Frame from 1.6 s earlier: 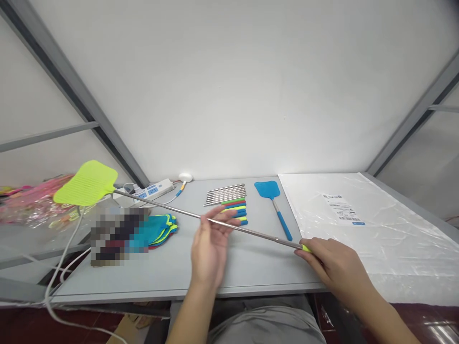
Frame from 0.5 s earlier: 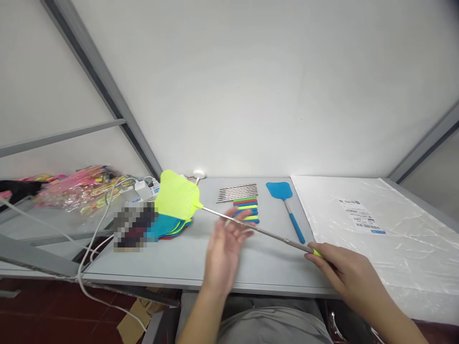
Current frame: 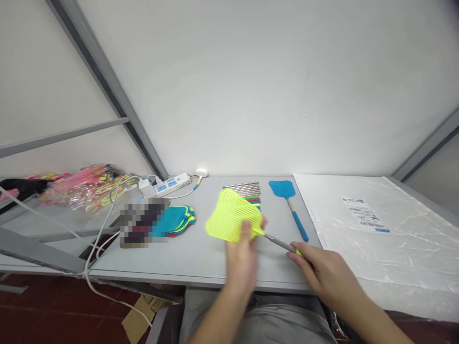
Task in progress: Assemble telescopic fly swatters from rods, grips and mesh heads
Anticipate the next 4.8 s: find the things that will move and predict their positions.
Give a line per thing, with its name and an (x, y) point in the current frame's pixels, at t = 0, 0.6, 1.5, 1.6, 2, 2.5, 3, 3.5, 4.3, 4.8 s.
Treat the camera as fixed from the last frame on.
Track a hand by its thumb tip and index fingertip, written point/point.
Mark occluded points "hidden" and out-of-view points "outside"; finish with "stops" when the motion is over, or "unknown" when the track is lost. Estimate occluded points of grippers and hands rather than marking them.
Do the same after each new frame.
yellow fly swatter: (262, 234) (269, 218) (288, 193) (288, 193) (283, 189) (279, 191) (280, 193) (299, 184) (288, 196) (269, 208)
blue fly swatter: (290, 204) (290, 204) (290, 204) (290, 204) (294, 203) (287, 204) (283, 204) (284, 204) (281, 200) (258, 205)
blue handle grip: (251, 215) (251, 215) (251, 215) (251, 215) (251, 215) (251, 215) (251, 215) (251, 215) (251, 215) (234, 225)
left hand: (236, 217)/(239, 210) (249, 208)/(255, 205) (285, 194)/(277, 191) (285, 195)/(278, 193) (278, 186)/(274, 184) (276, 184)/(275, 184) (280, 186)/(277, 187) (296, 198)/(297, 203) (292, 215)/(287, 217) (229, 226)/(228, 231)
right hand: (296, 256)/(293, 256) (280, 243)/(283, 256) (294, 231)/(298, 221) (293, 231)/(299, 222) (288, 235)/(293, 231) (290, 231)/(287, 233) (293, 230)/(284, 225) (307, 222)/(308, 218) (296, 222)/(297, 216) (286, 232)/(290, 224)

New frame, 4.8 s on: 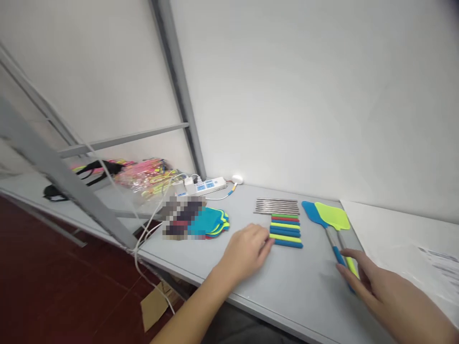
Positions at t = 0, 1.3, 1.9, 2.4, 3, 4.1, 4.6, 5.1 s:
blue handle grip: (286, 244) (286, 257) (262, 244) (262, 243) (263, 245) (269, 248) (265, 250) (262, 247)
telescopic metal rod: hidden (276, 198) (283, 183) (273, 203) (271, 209) (269, 224) (267, 232) (264, 227)
left hand: (271, 241)/(268, 246) (274, 257)/(277, 254) (266, 244)/(263, 243) (267, 244)/(263, 243) (268, 245)/(264, 243) (271, 251)/(267, 257) (270, 252)/(274, 255) (217, 237)/(214, 220)
right hand: (339, 268)/(341, 257) (268, 198)/(267, 194) (279, 177)/(280, 173) (268, 200)/(269, 198) (262, 209)/(263, 210) (259, 210)/(261, 228) (258, 217)/(262, 235) (255, 222)/(252, 232)

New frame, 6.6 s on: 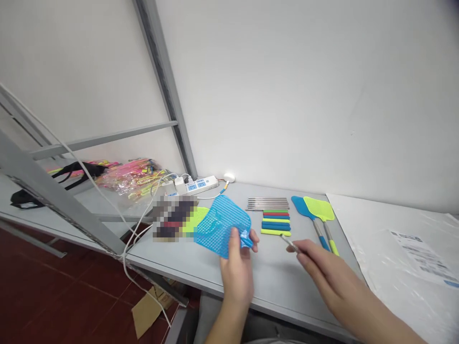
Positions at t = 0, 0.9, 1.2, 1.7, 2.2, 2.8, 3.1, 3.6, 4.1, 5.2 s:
blue handle grip: hidden hidden (349, 299) (301, 274) (293, 284) (350, 304) (387, 316) outside outside hidden
telescopic metal rod: (294, 247) (280, 265) (284, 268) (264, 255) (261, 260) (303, 281) (275, 264) (316, 268) (291, 255) (278, 230)
blue mesh swatter head: (222, 227) (234, 233) (236, 241) (220, 230) (225, 224) (259, 245) (200, 214) (227, 220) (164, 196) (163, 166)
left hand: (236, 230)/(246, 233) (254, 243)/(267, 240) (258, 248)/(273, 248) (238, 235)/(254, 239) (238, 233)/(256, 242) (295, 269)/(312, 275) (225, 227)/(236, 236) (289, 247)/(308, 258) (209, 211)/(222, 219) (252, 209)/(261, 216)
right hand: (299, 259)/(287, 251) (290, 277)/(280, 260) (295, 281)/(284, 266) (291, 277)/(290, 273) (288, 283)/(293, 306) (300, 285)/(283, 273) (320, 297)/(332, 319) (336, 284)/(328, 283) (366, 294)/(374, 300) (381, 283)/(394, 296)

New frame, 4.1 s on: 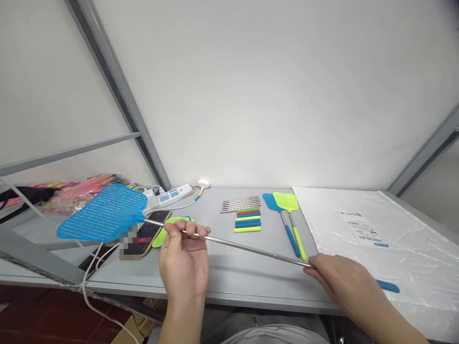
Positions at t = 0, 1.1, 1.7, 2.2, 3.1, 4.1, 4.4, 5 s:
yellow fly swatter: (291, 216) (291, 216) (291, 216) (291, 216) (291, 216) (281, 206) (289, 210) (289, 211)
blue handle grip: (380, 284) hidden hidden hidden (313, 276) (317, 248) (302, 246) (297, 245)
telescopic metal rod: (247, 248) (240, 228) (253, 241) (247, 246) (291, 235) (308, 221) (299, 220) (298, 221)
blue mesh swatter head: (104, 214) (102, 187) (128, 197) (149, 219) (271, 194) (300, 199) stops
left hand: (166, 221)/(181, 227) (212, 213)/(222, 219) (217, 222)/(229, 228) (152, 223)/(170, 212) (278, 206)/(292, 217) (285, 210)/(281, 218) (293, 215)/(290, 223) (292, 215)/(289, 221)
right hand: (310, 268)/(318, 272) (322, 257)/(333, 265) (321, 264)/(332, 272) (316, 262)/(328, 273) (294, 241)/(293, 247) (307, 221)/(308, 215) (296, 220)/(298, 220) (298, 224)/(295, 213)

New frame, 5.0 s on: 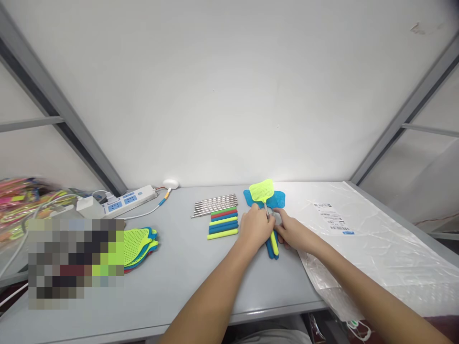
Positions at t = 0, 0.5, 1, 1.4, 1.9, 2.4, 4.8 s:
blue fly swatter: (263, 218) (262, 216) (261, 214) (259, 214) (260, 214) (259, 214) (254, 215)
blue handle grip: (276, 247) (276, 243) (273, 240) (271, 243) (272, 243) (272, 243) (267, 238)
telescopic metal rod: (276, 221) (277, 221) (270, 218) (265, 216) (266, 216) (267, 216) hidden
blue mesh swatter head: (276, 199) (277, 200) (271, 198) (265, 196) stops
left hand: (270, 215)/(267, 221) (274, 218)/(267, 219) (264, 219)/(262, 227) (260, 220)/(258, 226) (263, 219)/(261, 219) (260, 219)/(259, 215) (190, 267)/(198, 262)
right hand: (276, 224)/(273, 211) (280, 224)/(275, 220) (272, 221)/(268, 221) (267, 221)/(262, 218) unknown

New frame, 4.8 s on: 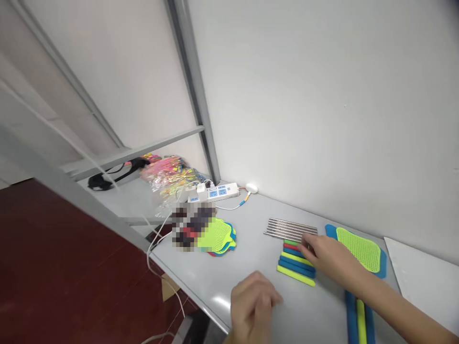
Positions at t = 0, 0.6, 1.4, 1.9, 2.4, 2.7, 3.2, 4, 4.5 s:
yellow handle grip: (296, 276) (296, 276) (294, 278) (296, 276) (294, 271) (297, 273) (293, 283) (290, 292) (281, 281)
telescopic metal rod: hidden (291, 223) (288, 220) (297, 212) (440, 306) outside outside (351, 304) (313, 271)
left hand: (270, 304)/(276, 300) (261, 263)/(266, 261) (285, 292)/(284, 284) (285, 292)/(281, 286) (281, 285)/(284, 279) (281, 279)/(287, 269) (281, 281)/(286, 279) (295, 295)/(293, 304) (290, 283)/(291, 292)
right hand: (302, 244)/(313, 255) (299, 257)/(303, 264) (276, 217)/(279, 221) (286, 208)/(286, 211) outside outside outside (355, 290)/(334, 312) (312, 261)/(301, 281)

